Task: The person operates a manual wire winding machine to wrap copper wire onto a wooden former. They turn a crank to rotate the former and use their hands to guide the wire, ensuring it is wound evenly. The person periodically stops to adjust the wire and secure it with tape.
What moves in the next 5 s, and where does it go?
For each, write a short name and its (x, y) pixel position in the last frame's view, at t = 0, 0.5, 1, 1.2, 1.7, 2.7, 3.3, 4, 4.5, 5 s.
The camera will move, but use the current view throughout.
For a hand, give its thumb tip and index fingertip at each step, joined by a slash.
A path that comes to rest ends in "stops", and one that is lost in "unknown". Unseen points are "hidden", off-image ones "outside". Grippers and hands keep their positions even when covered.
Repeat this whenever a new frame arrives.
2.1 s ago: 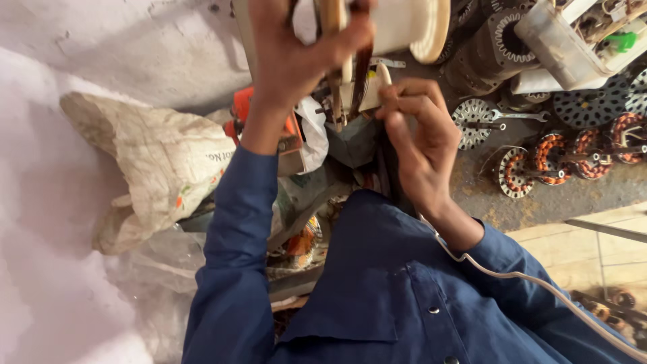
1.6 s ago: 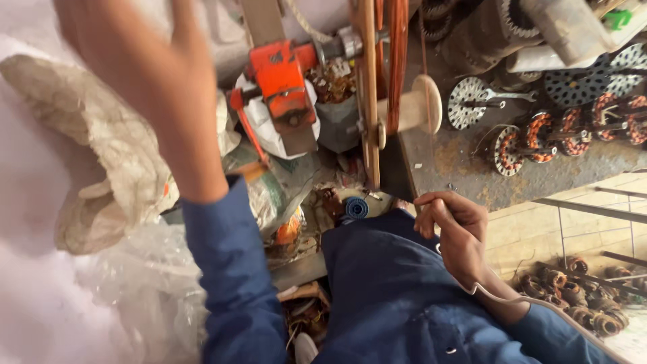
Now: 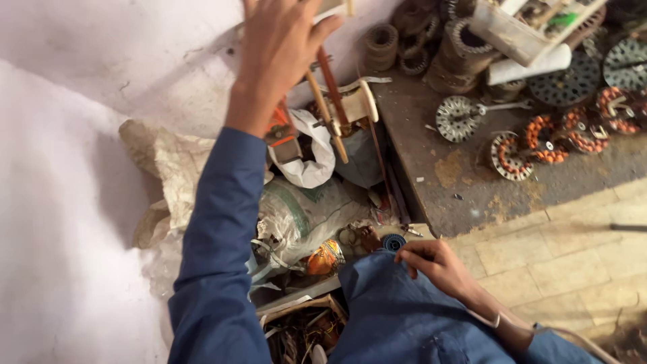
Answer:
wooden winding former with white spools: hidden (315, 72) (321, 91) (322, 91) (319, 94) (318, 86) (315, 77) (317, 88) (318, 79) (316, 81)
orange crank with wooden handle: (247, 157) (247, 157) (250, 164) (252, 167) (249, 168) (227, 161) (195, 123) (200, 79) (216, 110) (229, 136)
thin copper wire: (382, 172) (367, 177) (371, 172) (370, 167) (372, 170) (369, 164) (362, 149) (361, 147) (365, 145) (364, 140)
right hand: (403, 255)/(399, 263) (397, 261)/(394, 265) (397, 247)/(388, 252) (399, 247)/(390, 253) (402, 249)/(393, 254) (392, 225)/(382, 229) (388, 222)/(377, 226) (386, 215)/(376, 219) (389, 216)/(378, 219) (391, 218)/(379, 222)

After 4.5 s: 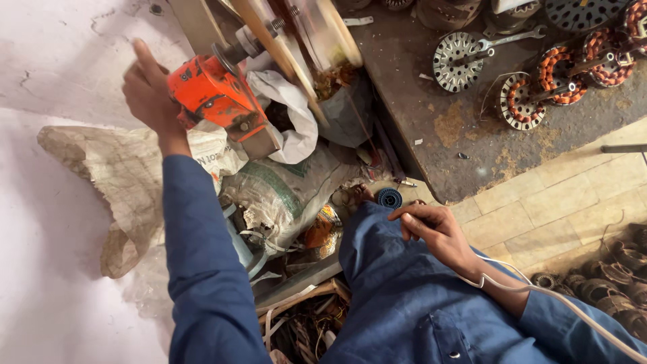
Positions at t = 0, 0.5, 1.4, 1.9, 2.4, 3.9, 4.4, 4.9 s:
wooden winding former with white spools: (293, 45) (291, 48) (300, 64) (302, 60) (298, 59) (290, 58) (296, 26) (292, 48)
orange crank with wooden handle: (167, 98) (192, 126) (191, 178) (135, 115) (129, 63) (224, 180) (167, 155) (117, 74)
left hand: (137, 36)/(163, 71) (209, 121)/(210, 131) (90, 166)/(109, 174) outside/(26, 83) outside/(62, 30) (169, 180)/(195, 193) (51, 141)/(86, 155) outside/(23, 39)
right hand: (404, 216)/(391, 220) (407, 221)/(394, 224) (403, 214)/(391, 218) (409, 217)/(395, 220) (408, 218)/(393, 219) (417, 223)/(401, 224) (411, 222)/(395, 222) (412, 225)/(396, 226)

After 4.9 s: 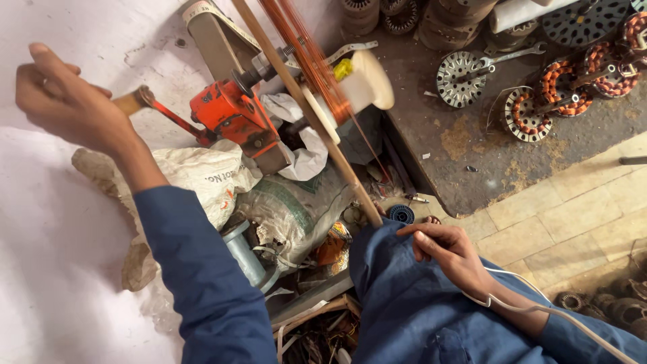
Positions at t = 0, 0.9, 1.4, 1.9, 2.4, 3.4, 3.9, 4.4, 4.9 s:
wooden winding former with white spools: (298, 71) (308, 74) (302, 73) (292, 66) (286, 53) (294, 61) (300, 70) (292, 39) (301, 77)
orange crank with wooden handle: (145, 97) (211, 132) (242, 183) (197, 176) (146, 104) (214, 135) (238, 183) (184, 167) (145, 97)
left hand: (25, 41)/(67, 70) (209, 120)/(213, 129) (215, 176)/(227, 192) (99, 168)/(125, 176) (62, 52)/(86, 85) (212, 124)/(218, 131) (206, 186)/(221, 201) (88, 163)/(118, 178) (40, 53)/(74, 78)

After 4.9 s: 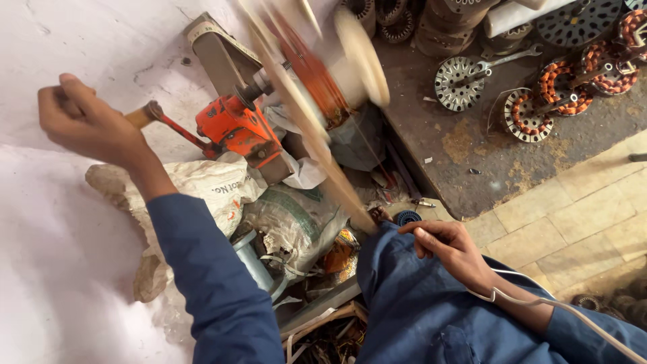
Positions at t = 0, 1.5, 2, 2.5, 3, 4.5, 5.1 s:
wooden winding former with white spools: (303, 86) (305, 86) (302, 85) (303, 83) (306, 72) (304, 77) (285, 44)
orange crank with wooden handle: (154, 111) (239, 197) (183, 165) (159, 100) (212, 144) (168, 144) (171, 99)
thin copper wire: (372, 152) (382, 168) (382, 166) (381, 169) (375, 146) (371, 148) (367, 143)
left hand: (56, 74)/(87, 96) (189, 204)/(215, 211) (89, 142)/(118, 163) (64, 60)/(104, 88) (173, 91)/(196, 110) (55, 115)/(91, 130) (113, 69)/(146, 91)

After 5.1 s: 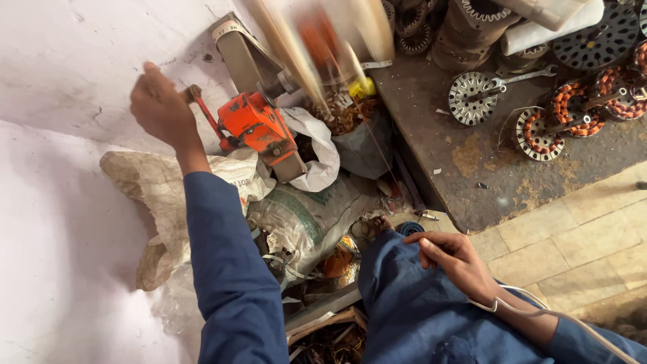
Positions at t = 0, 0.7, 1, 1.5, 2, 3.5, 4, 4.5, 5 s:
wooden winding former with white spools: (308, 51) (323, 78) (318, 73) (333, 90) (316, 52) (318, 83) (304, 44) (312, 71) (321, 57)
orange crank with wooden handle: (195, 95) (233, 148) (260, 180) (232, 185) (181, 113) (254, 194) (199, 150) (193, 93) (224, 132)
thin copper wire: (380, 152) (388, 159) (390, 165) (393, 158) (386, 151) (393, 172) (388, 164) (385, 163) (389, 159)
left hand: (144, 63)/(172, 85) (228, 138)/(239, 145) (236, 179)/(250, 189) (156, 192)/(179, 198) (88, 75)/(118, 95) (205, 203)/(227, 213) (112, 126)/(137, 141) (132, 59)/(161, 79) (218, 113)/(230, 131)

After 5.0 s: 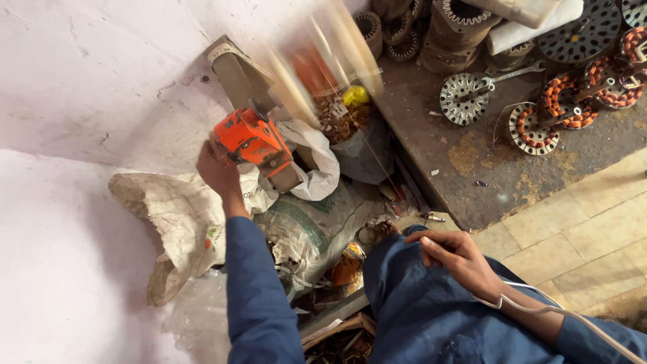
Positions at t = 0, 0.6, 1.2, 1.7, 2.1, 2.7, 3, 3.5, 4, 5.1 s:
wooden winding former with white spools: (308, 71) (313, 96) (293, 66) (297, 76) (317, 97) (313, 103) (303, 86) (309, 96) (311, 94) (296, 61)
orange crank with wooden handle: (219, 150) (256, 200) (192, 167) (184, 113) (225, 155) (259, 194) (241, 206) (182, 157) (187, 115) (262, 197)
left hand: (212, 132)/(225, 148) (220, 204)/(239, 215) (116, 141)/(143, 160) (117, 73)/(146, 99) (195, 106)/(212, 127) (233, 188)/(246, 203) (180, 216)/(205, 224) (91, 127)/(119, 146) (123, 83)/(158, 107) (240, 197)/(253, 204)

